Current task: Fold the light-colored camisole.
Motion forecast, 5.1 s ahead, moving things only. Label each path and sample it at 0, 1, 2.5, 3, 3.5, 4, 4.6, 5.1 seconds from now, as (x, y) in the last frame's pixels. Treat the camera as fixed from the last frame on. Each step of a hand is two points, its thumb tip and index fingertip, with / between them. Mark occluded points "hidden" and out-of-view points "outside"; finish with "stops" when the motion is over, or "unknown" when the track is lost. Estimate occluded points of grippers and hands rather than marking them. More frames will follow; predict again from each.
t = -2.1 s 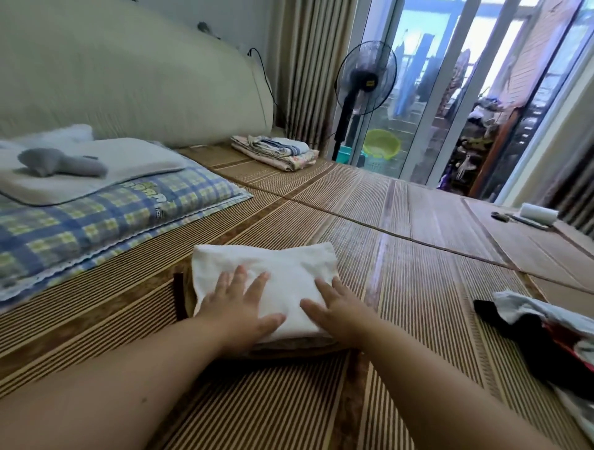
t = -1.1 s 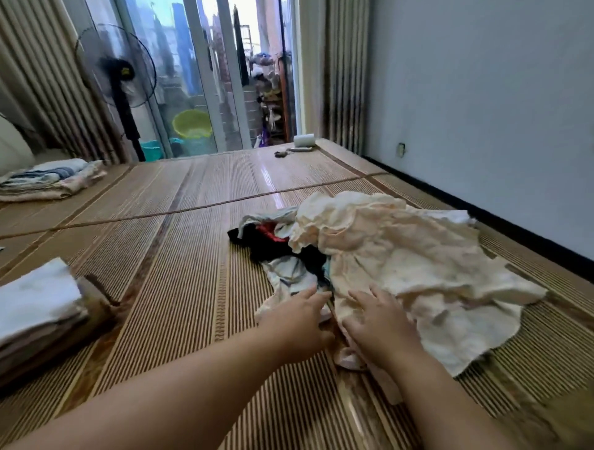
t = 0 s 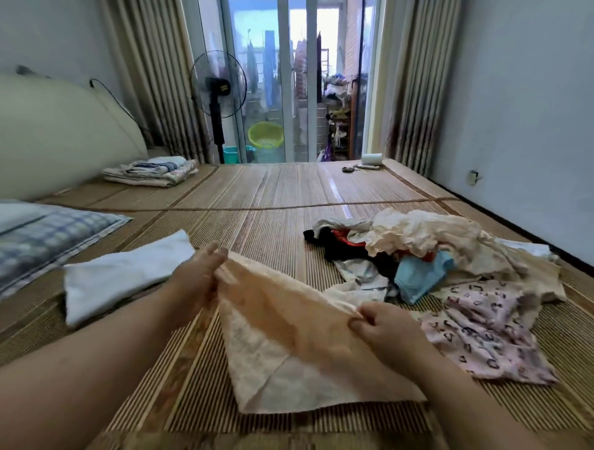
cream camisole: (297, 334) (271, 305) (208, 299) (182, 278) (234, 275) (223, 179) (209, 409) (238, 338)
left hand: (229, 248)/(229, 246) (173, 243)/(181, 253) (86, 221)/(69, 226) (22, 248)/(82, 251) (114, 200)/(122, 219) (88, 134)/(112, 149) (88, 403)/(101, 412) (143, 282)/(140, 305)
right hand: (349, 318)/(361, 334) (364, 236)/(358, 235) (451, 160)/(448, 171) (440, 143)/(425, 135) (392, 160)/(390, 161) (406, 150)/(402, 147) (417, 393)/(410, 402) (369, 269)/(367, 278)

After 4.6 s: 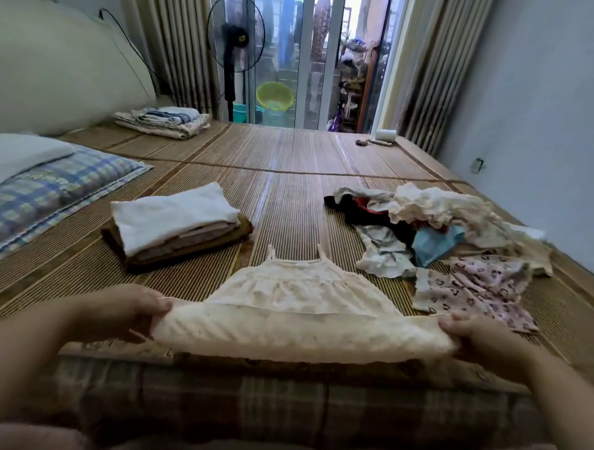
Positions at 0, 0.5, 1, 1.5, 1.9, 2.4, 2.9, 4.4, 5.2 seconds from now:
cream camisole: (302, 311) (302, 272) (300, 279) (300, 279) (288, 285) (275, 278) (285, 285) (297, 269) (288, 292)
left hand: (175, 310)/(180, 320) (201, 222)/(199, 241) (271, 290)/(265, 267) (249, 315)/(251, 295) (245, 326)/(240, 328) (288, 355)/(301, 318) (265, 363)/(272, 314) (302, 342)/(312, 318) (265, 318)/(265, 329)
right hand: (437, 326)/(428, 334) (398, 232)/(396, 240) (330, 281)/(337, 263) (370, 308)/(368, 294) (299, 295)/(310, 289) (312, 266)/(308, 247) (307, 341)/(289, 330) (329, 303)/(326, 286) (340, 308)/(337, 319)

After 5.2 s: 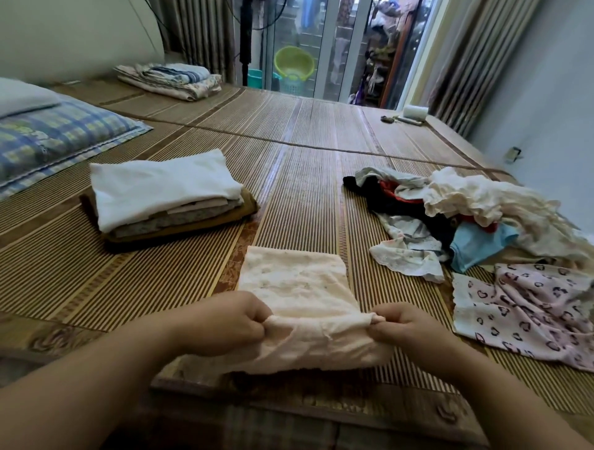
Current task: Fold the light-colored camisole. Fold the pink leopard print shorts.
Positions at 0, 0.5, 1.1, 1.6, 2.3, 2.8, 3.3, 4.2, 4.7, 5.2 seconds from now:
cream camisole: (297, 311) (301, 294) (299, 293) (255, 208) (198, 197) (169, 174) (167, 179) stops
pink leopard print shorts: (529, 311) (529, 311) (529, 311) (529, 311) (529, 311) (529, 311) (529, 311) (500, 305) (419, 300) (402, 297)
left hand: (263, 331)/(262, 348) (284, 264)/(258, 244) (263, 303)/(265, 253) (192, 210)/(195, 162) (164, 182)/(152, 167) (207, 184)/(197, 159) (401, 330)/(397, 275) (431, 303)/(420, 309) (458, 366)/(444, 328) (391, 265)/(383, 266)
right hand: (363, 326)/(359, 341) (332, 268)/(336, 268) (323, 294)/(346, 244) (268, 192)/(299, 138) (183, 168)/(201, 160) (220, 180)/(241, 134) (414, 310)/(433, 252) (496, 316)/(491, 322) (475, 341)/(457, 306) (457, 325)/(461, 336)

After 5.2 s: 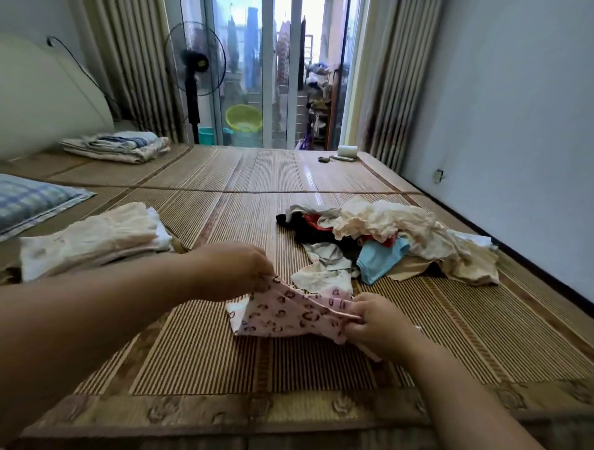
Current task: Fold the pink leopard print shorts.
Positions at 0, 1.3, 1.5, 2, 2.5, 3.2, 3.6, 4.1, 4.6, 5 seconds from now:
pink leopard print shorts: (297, 311) (176, 231) (205, 218) (221, 205) (237, 235) (248, 241) (247, 269) (248, 300) (251, 312) (252, 316)
left hand: (269, 284)/(268, 286) (136, 114)/(119, 142) (124, 106)/(135, 119) (142, 82)/(152, 77) (178, 136)/(177, 141) (227, 173)/(231, 169) (223, 189)/(212, 203) (215, 314)/(211, 312) (223, 282)/(215, 279) (221, 308)/(212, 296)
right hand: (339, 325)/(342, 334) (252, 102)/(263, 112) (266, 120)/(300, 132) (302, 72)/(313, 78) (299, 136)/(301, 134) (255, 146)/(242, 130) (261, 175)/(258, 180) (264, 306)/(256, 315) (268, 273)/(279, 269) (267, 295)/(273, 290)

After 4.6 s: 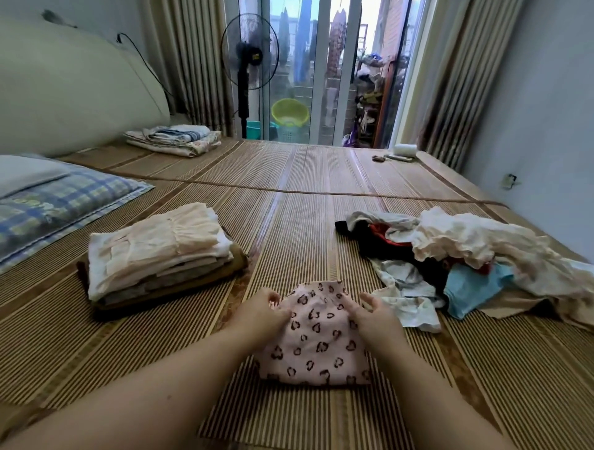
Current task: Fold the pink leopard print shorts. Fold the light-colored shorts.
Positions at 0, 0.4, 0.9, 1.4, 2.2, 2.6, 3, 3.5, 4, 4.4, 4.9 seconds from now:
pink leopard print shorts: (314, 336) (312, 339) (271, 324) (178, 236) (170, 229) stops
cream ruffled shorts: (459, 237) (459, 237) (459, 237) (459, 237) (459, 237) (459, 237) (463, 240) (464, 240) (405, 304) (378, 329) (392, 343)
left hand: (294, 306)/(281, 299) (286, 333)/(275, 316) (229, 310)/(253, 268) (146, 223)/(142, 204) (279, 264)/(272, 214) (441, 363)/(439, 309) (447, 292)/(455, 267) (452, 287)/(460, 257) (316, 389)/(326, 366) (361, 347)/(359, 328) (364, 309)/(375, 292)
right hand: (344, 300)/(354, 293) (339, 325)/(345, 317) (290, 322)/(281, 286) (181, 207)/(177, 202) (281, 275)/(289, 227) (436, 344)/(450, 304) (457, 330)/(465, 305) (468, 306)/(504, 276) (468, 329)/(458, 303) (420, 321)/(455, 291) (475, 324)/(476, 342)

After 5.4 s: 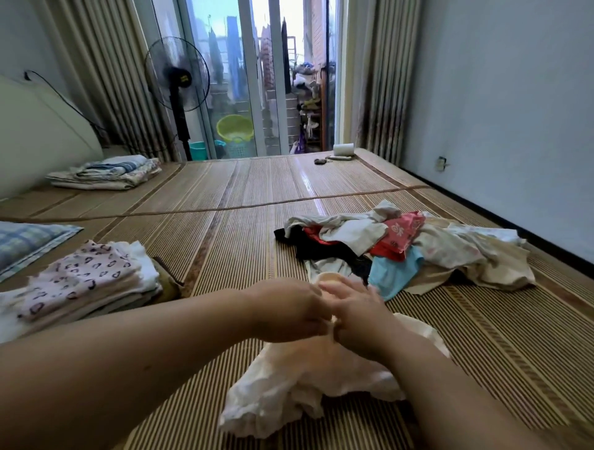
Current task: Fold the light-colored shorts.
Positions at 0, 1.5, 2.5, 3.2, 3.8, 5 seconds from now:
cream ruffled shorts: (311, 366) (274, 285) (242, 294) (253, 326) (250, 302) (253, 377)
left hand: (330, 322)/(325, 321) (67, 206)/(80, 196) (197, 125)/(200, 156) (189, 246)/(199, 255) (194, 327)/(186, 330) (201, 385)/(223, 336)
right hand: (329, 323)/(308, 291) (322, 130)/(310, 155) (207, 133)/(214, 150) (237, 215)/(245, 213) (235, 300)/(253, 328) (257, 376)/(258, 344)

